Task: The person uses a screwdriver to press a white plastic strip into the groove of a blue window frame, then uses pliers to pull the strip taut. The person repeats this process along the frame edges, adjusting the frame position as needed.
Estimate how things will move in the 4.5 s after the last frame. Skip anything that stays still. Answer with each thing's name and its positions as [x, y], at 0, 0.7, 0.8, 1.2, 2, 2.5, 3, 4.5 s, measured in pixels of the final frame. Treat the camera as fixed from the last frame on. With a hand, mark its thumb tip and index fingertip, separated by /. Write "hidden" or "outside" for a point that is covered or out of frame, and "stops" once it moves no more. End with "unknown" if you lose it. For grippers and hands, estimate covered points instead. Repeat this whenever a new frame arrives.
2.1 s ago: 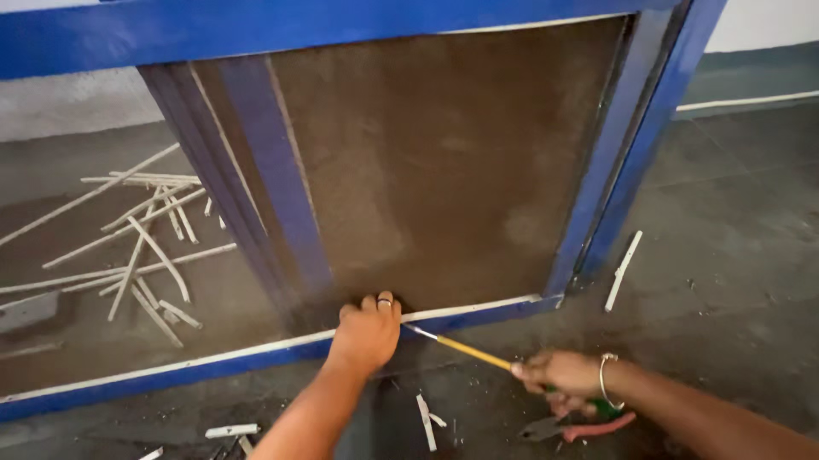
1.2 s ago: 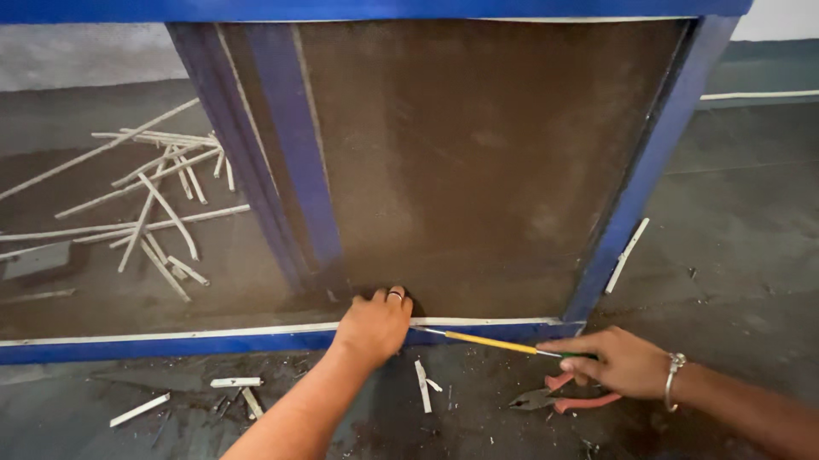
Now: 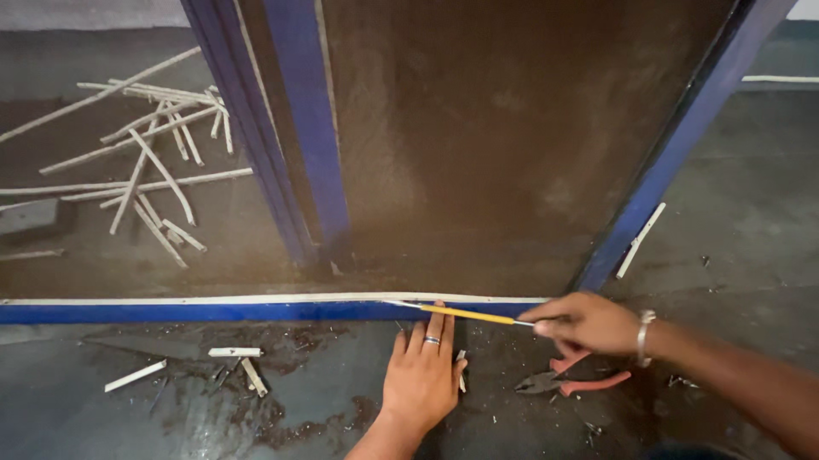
yellow screwdriver with green handle: [489, 317] [377, 320] [372, 321] [373, 309] [281, 301] [381, 294] [540, 307] [413, 302]
blue window frame with mesh: [301, 153] [301, 153] [301, 153] [301, 153] [301, 153] [301, 153] [396, 160] [426, 142]
left hand: [462, 362]/[443, 312] [465, 374]/[450, 354] [459, 378]/[445, 355] [470, 370]/[451, 336] [470, 380]/[450, 335] [526, 359]/[510, 309] [287, 358]/[265, 368] [94, 309]/[64, 300]
right hand: [531, 331]/[514, 322] [424, 337]/[403, 317] [418, 339]/[396, 321] [420, 327]/[394, 307] [310, 310]/[312, 302] [413, 308]/[409, 299] [587, 316]/[566, 296] [438, 310]/[471, 300]

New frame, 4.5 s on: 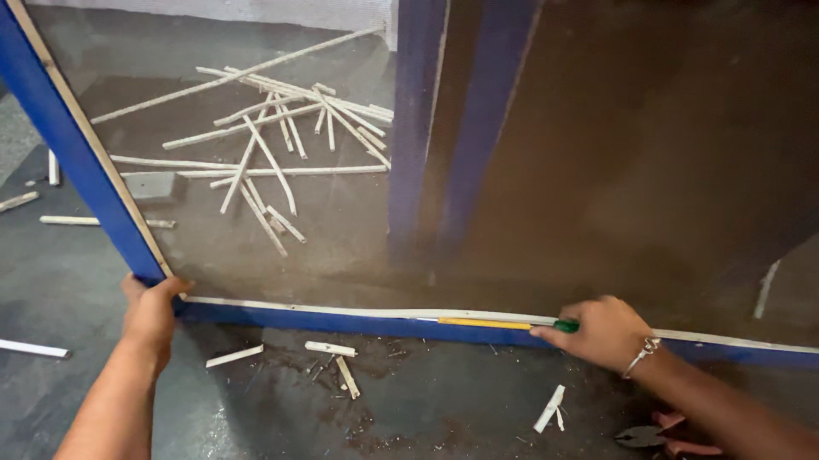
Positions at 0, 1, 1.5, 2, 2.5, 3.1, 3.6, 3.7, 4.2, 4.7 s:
yellow screwdriver with green handle: [502, 325] [389, 346] [459, 393] [504, 306] [592, 318] [623, 320] [570, 304] [567, 305] [545, 303] [512, 294]
blue window frame with mesh: [525, 160] [663, 189] [735, 231] [622, 214] [617, 156] [594, 153] [593, 155] [593, 156] [598, 159] [599, 161]
left hand: [184, 283]/[155, 269] [327, 265]/[300, 233] [333, 188]/[366, 210] [171, 173]/[219, 151] [218, 143]/[252, 130] [220, 147]/[247, 131] [216, 151]/[243, 132] [219, 152]/[245, 131] [218, 154]/[241, 131] [214, 155]/[237, 132]
right hand: [533, 337]/[564, 331] [436, 354]/[465, 345] [508, 404]/[531, 391] [543, 325]/[567, 321] [655, 338]/[668, 324] [674, 339]/[684, 334] [607, 314]/[621, 304] [597, 317]/[615, 306] [580, 315]/[606, 310] [543, 301]/[561, 293]

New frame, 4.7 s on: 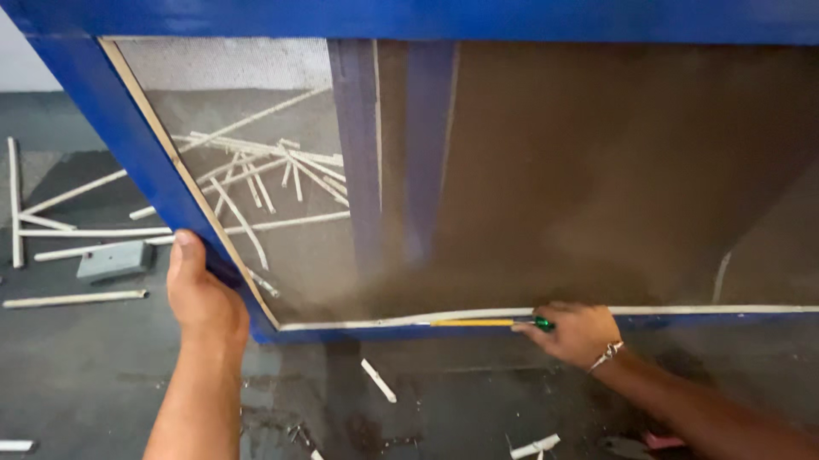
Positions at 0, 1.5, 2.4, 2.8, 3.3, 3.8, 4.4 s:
yellow screwdriver with green handle: [489, 322] [561, 340] [473, 322] [444, 307] [445, 336] [434, 321] [434, 334]
blue window frame with mesh: [550, 185] [576, 183] [543, 180] [560, 184] [556, 183] [552, 185] [550, 176]
left hand: [177, 232]/[200, 205] [226, 219]/[250, 203] [225, 218]/[250, 204] [230, 218]/[253, 200] stops
right hand: [518, 325]/[535, 314] [597, 356]/[626, 359] [492, 333]/[516, 327] [471, 316]/[506, 307] [470, 345]/[495, 341] [457, 327]/[481, 322] [461, 349]/[483, 349]

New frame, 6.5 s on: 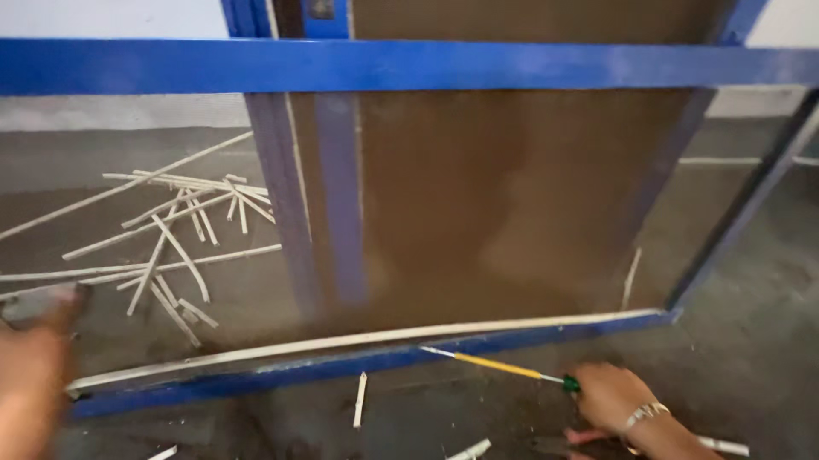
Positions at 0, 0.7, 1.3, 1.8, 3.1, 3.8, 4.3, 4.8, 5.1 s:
yellow screwdriver with green handle: [512, 369] [463, 409] [415, 246] [433, 366] [433, 429] stops
blue window frame with mesh: [377, 224] [377, 224] [377, 224] [377, 224] [377, 224] [377, 224] [377, 224] [331, 235] [337, 240]
left hand: [93, 301]/[20, 301] outside [399, 420]/[385, 369] [341, 412]/[333, 389] outside outside outside [373, 440]/[356, 416] outside/[361, 445]
right hand: [582, 399]/[571, 390] [552, 433]/[533, 423] [431, 349]/[428, 325] [552, 333]/[551, 323] [740, 314]/[743, 86] outside outside [613, 305]/[651, 301] [627, 319]/[663, 309]

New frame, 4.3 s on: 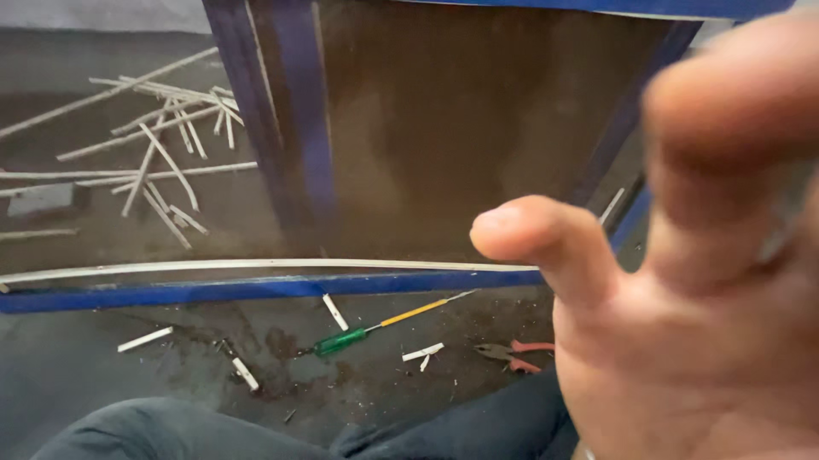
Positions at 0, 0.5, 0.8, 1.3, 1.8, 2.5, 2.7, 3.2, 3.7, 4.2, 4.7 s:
yellow screwdriver with green handle: [397, 318] [397, 318] [401, 319] [365, 268] [372, 265] [372, 267] [376, 277] [397, 261] [403, 259] [421, 228] [404, 251]
blue window frame with mesh: [320, 153] [324, 149] [330, 155] [316, 149] [321, 155] [322, 157] [322, 158] [298, 152] [302, 149] [305, 141] [305, 141]
long white plastic strip: [307, 262] [307, 262] [307, 262] [307, 262] [307, 262] [307, 262] [307, 262] [307, 262] [307, 262] [274, 113] [752, 220]
left hand: outside [349, 326]/[336, 308] [344, 357]/[342, 334] [295, 284]/[297, 268] [295, 283]/[298, 266] [296, 283]/[296, 264] [311, 296]/[309, 278] [332, 276]/[332, 256] [337, 271]/[337, 252] [355, 232]/[376, 188] [337, 258]/[341, 242]
right hand: [790, 272]/[718, 136] [585, 236]/[622, 234] [597, 250]/[632, 243] [573, 244]/[610, 240] [573, 244]/[611, 241] [572, 243]/[612, 241] [573, 244]/[609, 242] [544, 242]/[587, 236] [539, 244]/[584, 236] [428, 245]/[445, 220] [572, 244]/[567, 255]

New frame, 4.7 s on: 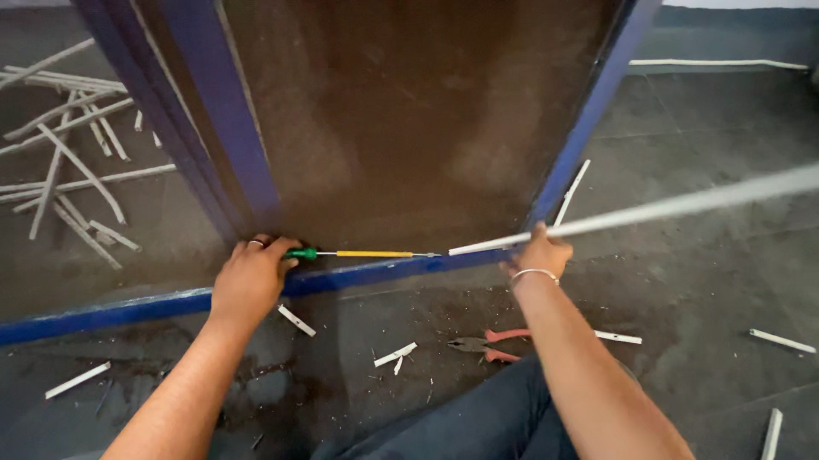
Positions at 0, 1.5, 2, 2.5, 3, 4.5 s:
yellow screwdriver with green handle: [361, 253] [367, 260] [288, 255] [201, 262] [345, 220] [371, 214]
blue window frame with mesh: [237, 138] [259, 142] [193, 146] [136, 144] [138, 159] outside
long white plastic strip: [717, 198] [701, 341] stops
red-handled pliers: [493, 344] [493, 344] [493, 344] [493, 344] [493, 344] [463, 340]
left hand: [292, 262]/[294, 243] [296, 273]/[297, 255] [222, 264]/[221, 239] [119, 165]/[129, 184] [325, 137]/[317, 182] [412, 152]/[402, 169]
right hand: [539, 223]/[534, 234] [517, 238]/[545, 232] [450, 243]/[485, 233] [420, 244]/[457, 245] [428, 258]/[452, 241] [484, 347]/[474, 308]

